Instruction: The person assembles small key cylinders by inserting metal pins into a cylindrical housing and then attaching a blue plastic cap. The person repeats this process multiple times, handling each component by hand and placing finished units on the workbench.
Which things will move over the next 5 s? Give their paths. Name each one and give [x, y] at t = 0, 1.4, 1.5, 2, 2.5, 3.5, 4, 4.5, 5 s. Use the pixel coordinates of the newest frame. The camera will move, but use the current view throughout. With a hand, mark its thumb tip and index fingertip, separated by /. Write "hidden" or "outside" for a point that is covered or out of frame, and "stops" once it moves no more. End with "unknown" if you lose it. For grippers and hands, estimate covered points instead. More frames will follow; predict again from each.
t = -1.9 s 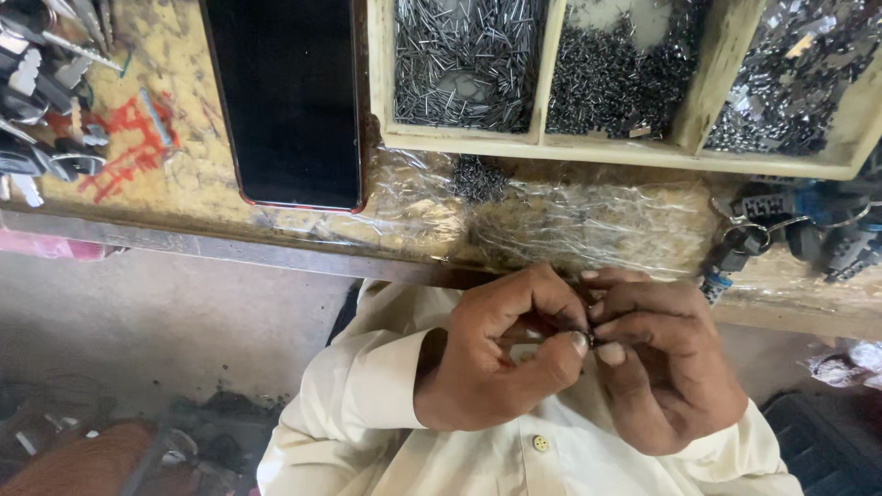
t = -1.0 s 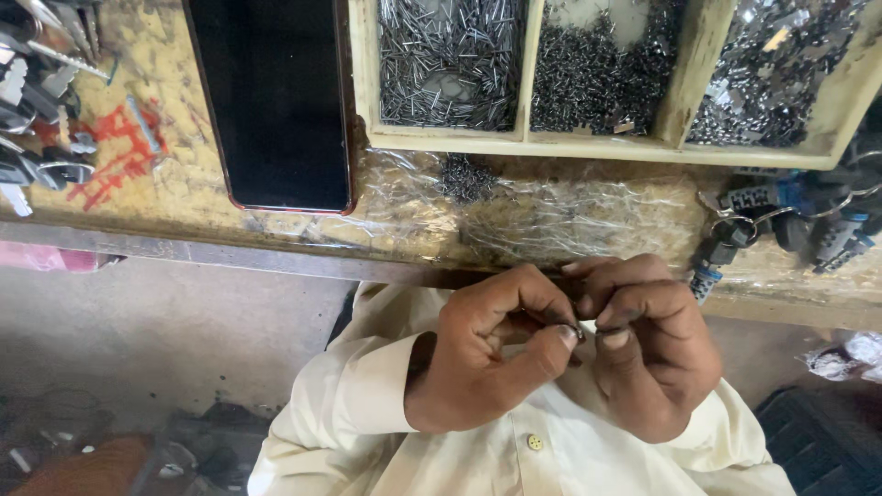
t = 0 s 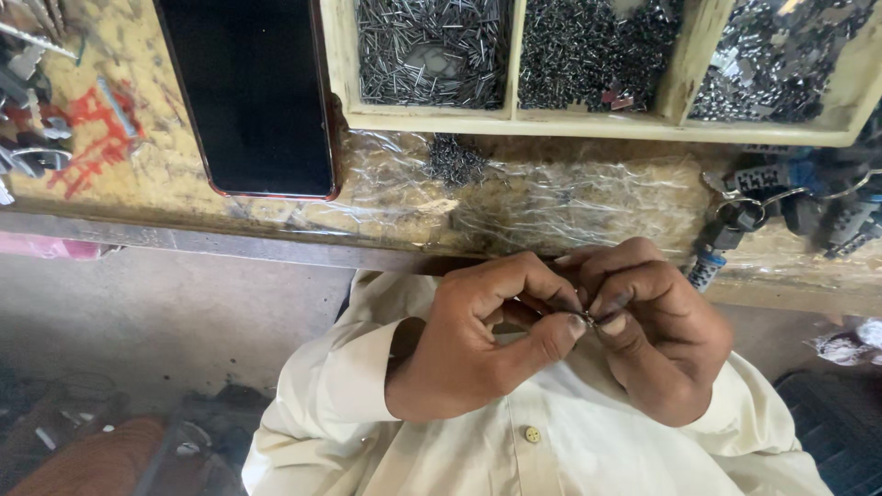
small round metal lock piece: [586, 320] [563, 332] [545, 328] [580, 317] [584, 315] [580, 309] [580, 313] [551, 282] [565, 265]
left hand: [573, 328]/[571, 310] [548, 340]/[553, 321] [538, 336]/[550, 322] [565, 331]/[562, 327] [572, 325]/[570, 321] [568, 320]/[567, 313] [567, 322]/[560, 315] [543, 289]/[549, 277] [551, 281]/[553, 265]
right hand: [611, 316]/[604, 312] [605, 291]/[623, 281] [631, 301]/[647, 296] [600, 338]/[616, 333] [600, 320]/[624, 316] [600, 317]/[615, 313] [588, 319]/[603, 301] [622, 222]/[644, 187] outside

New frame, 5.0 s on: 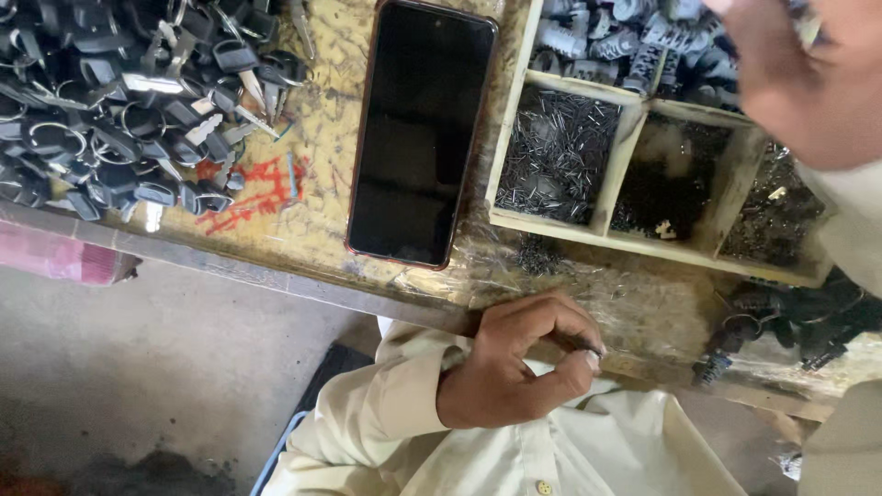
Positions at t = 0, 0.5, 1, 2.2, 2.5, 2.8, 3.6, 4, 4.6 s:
small round metal lock piece: [594, 353] [580, 411] [592, 404] hidden hidden hidden hidden hidden hidden
grey cylinder housing: hidden [602, 393] [603, 416] [602, 386] [610, 384] [582, 359] [584, 357] [587, 378] [603, 382]
blue plastic cap: hidden hidden hidden hidden [858, 145] [622, 374] [629, 372] [600, 388] [631, 469]
left hand: [581, 365]/[584, 351] [568, 414]/[570, 405] [579, 415]/[570, 407] [583, 415]/[586, 406] [591, 411]/[592, 397] [576, 385]/[577, 377] [573, 377]/[574, 370] [572, 384]/[574, 363] [630, 481]/[642, 454]
right hand: [719, 62]/[699, 51] [604, 391]/[610, 357] [606, 421]/[625, 402] [813, 204]/[838, 170] [781, 225]/[777, 192] [633, 396]/[631, 359] [624, 391]/[633, 347] [603, 402]/[614, 368] [643, 470]/[652, 444]

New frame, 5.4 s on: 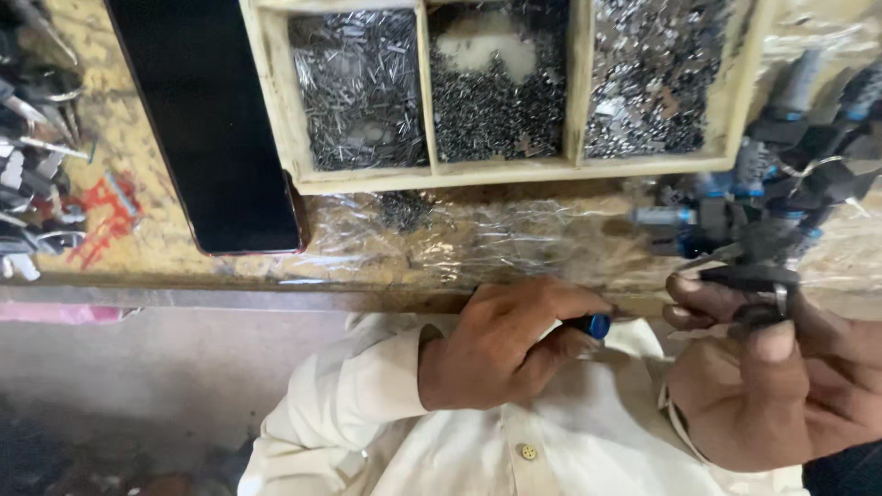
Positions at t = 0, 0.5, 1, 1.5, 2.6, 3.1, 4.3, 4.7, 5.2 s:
bunch of black keys with blue-capped cylinders: [737, 255] [696, 270] [670, 279] [702, 225] stops
small round metal lock piece: hidden hidden hidden hidden hidden hidden [529, 384] [504, 343] [547, 345]
left hand: [584, 347]/[592, 313] [590, 347]/[591, 316] [588, 372]/[598, 329] [562, 387]/[534, 265] [554, 385]/[538, 321] [550, 405]/[546, 382] [510, 380]/[519, 369] [492, 347]/[498, 331] [535, 356]/[533, 339]
right hand: [735, 342]/[736, 324] [688, 299]/[686, 265] [584, 398]/[587, 345] unknown

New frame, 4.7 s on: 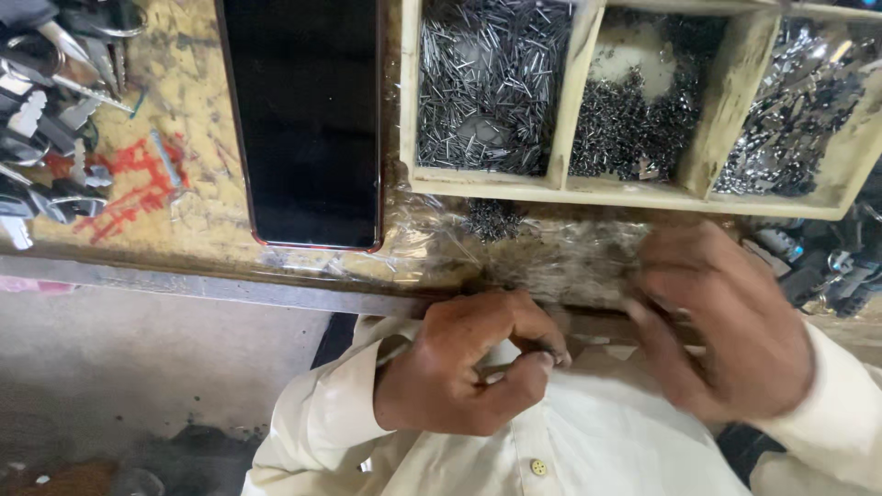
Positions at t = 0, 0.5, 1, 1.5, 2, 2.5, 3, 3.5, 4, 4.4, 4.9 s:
small round metal lock piece: [554, 358] [584, 361] [593, 365] [547, 365] [579, 328] [533, 355] [583, 347] [587, 360] [583, 360] [565, 327] [570, 368]
left hand: [541, 362]/[548, 345] [573, 371]/[568, 354] [584, 370]/[578, 360] [544, 362]/[546, 351] [566, 341]/[568, 319] [542, 344]/[535, 332] [575, 351]/[573, 350] [577, 370]/[577, 360] [571, 365]/[571, 350] [554, 338]/[561, 320] [555, 372]/[563, 357]
right hand: [619, 302]/[621, 276] [615, 372]/[620, 357] [630, 367]/[622, 353] [603, 294]/[602, 256] [569, 164]/[567, 132] [610, 293]/[605, 287] [614, 351]/[631, 352] [600, 366]/[621, 365] [589, 353]/[609, 334] outside [621, 352]/[611, 309]

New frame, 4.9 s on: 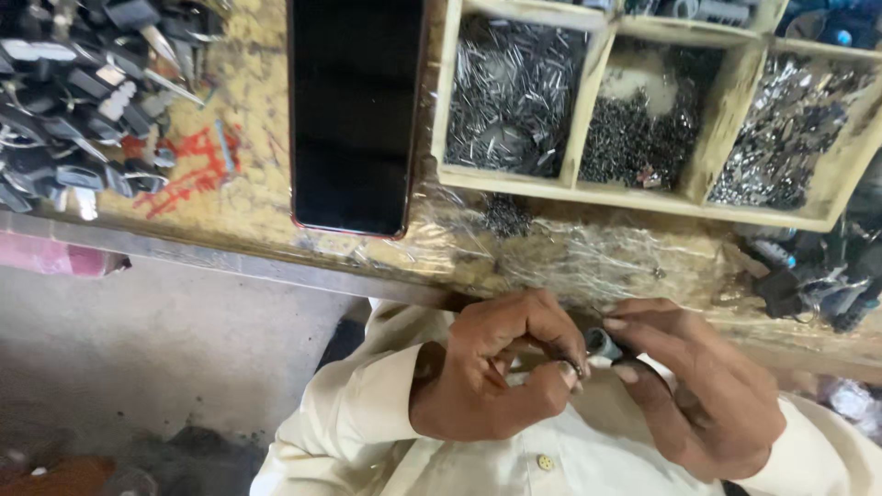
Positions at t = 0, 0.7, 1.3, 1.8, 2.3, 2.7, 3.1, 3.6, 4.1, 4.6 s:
grey cylinder housing: [601, 343] [602, 373] [588, 401] [577, 358] [597, 339] [595, 334] [561, 337] [574, 331] [572, 337] [572, 359]
blue plastic cap: hidden hidden hidden hidden hidden outside [614, 338] [602, 346] [596, 349] [562, 368]
left hand: [560, 373]/[567, 360] [566, 376]/[562, 371] [553, 406]/[543, 390] [588, 388]/[588, 352] [584, 362]/[590, 354] [583, 363]/[595, 353] [566, 350]/[554, 344] [559, 348]/[567, 339] [558, 357]/[563, 345] [541, 366]/[557, 342]
right hand: [624, 362]/[615, 318] [609, 379]/[624, 352] [610, 408]/[602, 367] [609, 384]/[623, 352] [845, 63]/[842, 44] [822, 161]/[828, 128] [630, 349]/[641, 327] [612, 359]/[637, 332] [603, 368]/[623, 336] [562, 383]/[593, 361]

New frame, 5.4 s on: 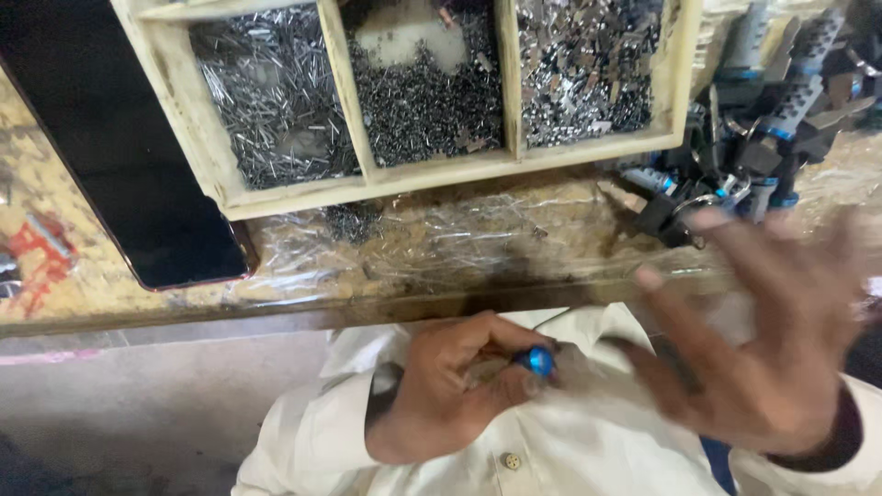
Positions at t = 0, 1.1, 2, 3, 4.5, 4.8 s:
bunch of black keys with blue-capped cylinders: [673, 204] [627, 229] [680, 220] stops
grey cylinder housing: [521, 360] [540, 276] hidden hidden hidden hidden
small round metal lock piece: hidden hidden [511, 359] [466, 416] [538, 340] [538, 348]
left hand: [561, 384]/[565, 353] [571, 340]/[562, 293] [510, 379]/[513, 366] [476, 424]/[483, 407] [517, 351]/[523, 340] [514, 358]/[520, 348]
right hand: [596, 334]/[606, 268] [616, 310]/[614, 281] [597, 325]/[610, 277] [578, 248]/[588, 240] [568, 334]/[567, 324] [577, 336]/[566, 330]

